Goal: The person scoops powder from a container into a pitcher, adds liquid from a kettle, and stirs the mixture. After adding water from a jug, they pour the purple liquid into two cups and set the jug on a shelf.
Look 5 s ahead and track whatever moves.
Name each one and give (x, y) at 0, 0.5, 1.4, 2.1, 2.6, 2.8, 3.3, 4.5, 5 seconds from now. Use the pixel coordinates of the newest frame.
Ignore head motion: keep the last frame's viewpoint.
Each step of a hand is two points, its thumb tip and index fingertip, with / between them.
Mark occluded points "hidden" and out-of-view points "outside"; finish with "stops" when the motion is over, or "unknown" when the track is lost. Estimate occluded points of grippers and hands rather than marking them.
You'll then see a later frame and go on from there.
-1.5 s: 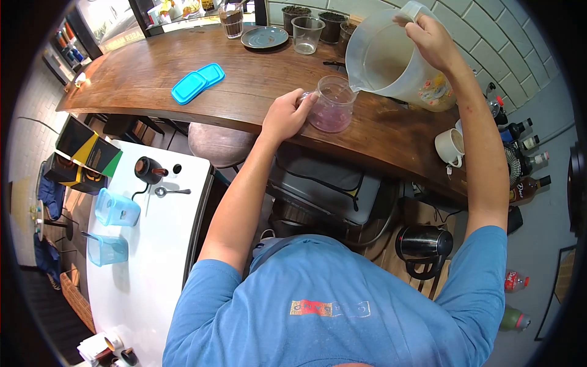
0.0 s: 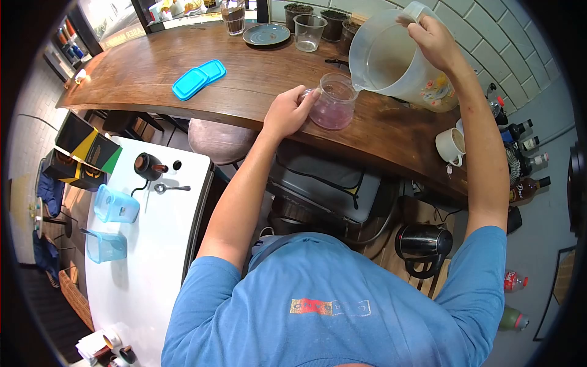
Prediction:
large translucent plastic jug with flower print: (404, 61) (403, 61) (404, 65) (400, 64) (377, 61) (375, 60) (372, 66) stops
small glass pitcher with pink base: (335, 101) (335, 101) (335, 101) (331, 98) (264, 101) (246, 102) (226, 111) (164, 302) (140, 317)
left hand: (317, 90)/(305, 101) (316, 90)/(303, 101) (318, 90)/(308, 99) (309, 88)/(306, 104) (237, 99)/(241, 116) (220, 103)/(226, 118) (204, 119)/(214, 133) (169, 323)/(175, 314) (146, 331)/(146, 327)
right hand: (413, 27)/(403, 20) (413, 27)/(404, 21) (420, 26)/(406, 18) (447, 29)/(431, 22) (427, 29)/(408, 23) (430, 33)/(408, 25) (332, 122)/(338, 110) (184, 306)/(154, 279) (154, 319)/(130, 300)

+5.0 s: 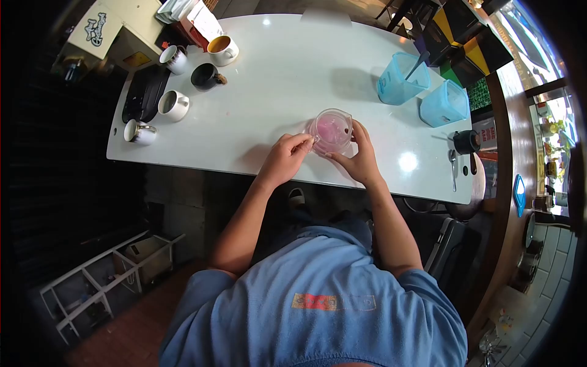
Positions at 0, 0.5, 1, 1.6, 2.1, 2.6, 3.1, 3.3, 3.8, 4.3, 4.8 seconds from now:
small glass pitcher with pink base: (332, 132) (327, 120) (327, 108) (329, 103) (328, 102) (328, 100) (327, 101) (335, 113) (363, 109) (364, 100) (399, 122)
left hand: (311, 141)/(310, 137) (313, 133)/(312, 132) (296, 135)/(301, 138) (287, 127)/(294, 132) (273, 125)/(281, 131) (262, 124)/(270, 129) (250, 123)/(260, 130) (247, 123)/(258, 129) (261, 116)/(273, 123) (254, 112)/(257, 114) (224, 37)/(247, 50)
right hand: (330, 152)/(352, 117) (332, 141)/(339, 102) (343, 119)/(345, 87) (338, 122)/(345, 102) (358, 109)/(364, 106) (340, 98)/(350, 88) (342, 96)/(348, 81) (355, 104)/(359, 84) (384, 104)/(382, 80) (384, 92)/(380, 72) (416, 116)/(413, 92)

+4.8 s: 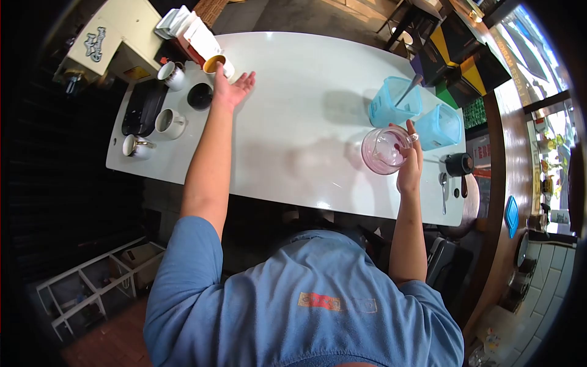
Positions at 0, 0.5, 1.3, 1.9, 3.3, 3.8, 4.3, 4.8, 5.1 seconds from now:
small glass pitcher with pink base: (385, 150) (410, 167) (377, 139) (395, 138) (315, 74) (271, 65) (255, 75) (250, 81) (241, 84)
white mug with yellow interior: (218, 68) (228, 70) (261, 141) (264, 149) (229, 135) (228, 136) (235, 133) (245, 135) (244, 135)
left hand: (218, 59)/(242, 71) (221, 74)/(233, 75) (253, 149)/(256, 160) (257, 159)/(260, 172) (216, 139)/(221, 154) (215, 141)/(219, 153) (224, 135)/(228, 152) (233, 136)/(235, 151) (233, 136)/(235, 152)
right hand: (403, 145)/(402, 119) (428, 164)/(429, 138) (402, 131)/(396, 97) (420, 127)/(418, 101) (337, 44)/(332, 49) (277, 34)/(281, 36) (254, 52)/(254, 36) (250, 66)/(245, 48) (244, 72)/(237, 51)

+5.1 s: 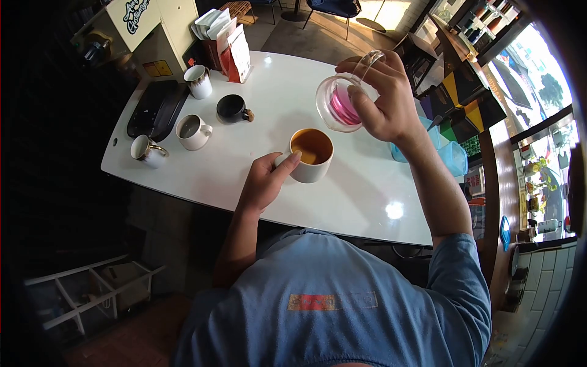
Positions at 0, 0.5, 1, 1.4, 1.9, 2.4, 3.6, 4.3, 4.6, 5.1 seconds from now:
small glass pitcher with pink base: (345, 102) (345, 102) (341, 99) (339, 97) (344, 97) (349, 97) (355, 101) stops
white mug with yellow interior: (310, 154) (313, 153) (310, 150) (308, 150) (314, 148) (315, 149) (323, 151) (324, 152) stops
left hand: (296, 153)/(291, 171) (298, 150)/(295, 169) (297, 149)/(295, 167) (296, 148)/(295, 164) (304, 147)/(304, 162) (304, 147)/(307, 159) (313, 148)/(309, 163) (317, 147)/(308, 166) (319, 148)/(310, 167) (319, 149)/(314, 162)
right hand: (357, 91)/(345, 69) (359, 91)/(350, 70) (352, 88)/(343, 69) (350, 86)/(341, 65) (359, 86)/(348, 63) (358, 87)/(354, 63) (369, 89)/(361, 71) stops

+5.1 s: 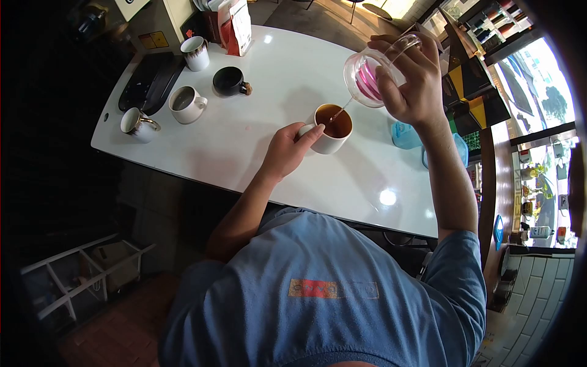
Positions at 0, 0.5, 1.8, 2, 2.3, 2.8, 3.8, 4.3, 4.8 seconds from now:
small glass pitcher with pink base: (371, 78) (372, 81) (387, 109) (391, 123) (399, 144) (406, 153) (380, 147) (382, 131) (357, 65)
white mug with yellow interior: (331, 128) (331, 127) (336, 130) (324, 124) (311, 110) (310, 100) stops
white mug with grey interior: (187, 105) (187, 105) (187, 105) (187, 105) (187, 105) (187, 105) (187, 105) (187, 119) (269, 120)
left hand: (320, 125)/(314, 140) (321, 126)/(315, 139) (324, 132)/(317, 144) (312, 128)/(308, 142) (302, 118)/(299, 129) (305, 106)/(303, 122) (210, 91)/(209, 95) (184, 129)/(195, 141) (244, 129)/(241, 154)
right hand: (383, 68)/(375, 43) (388, 72)/(380, 50) (401, 99)/(395, 84) (411, 116)/(404, 100) (417, 139)/(411, 122) (424, 149)/(419, 132) (397, 140)/(390, 124) (401, 123)/(392, 107) (382, 54)/(365, 31)

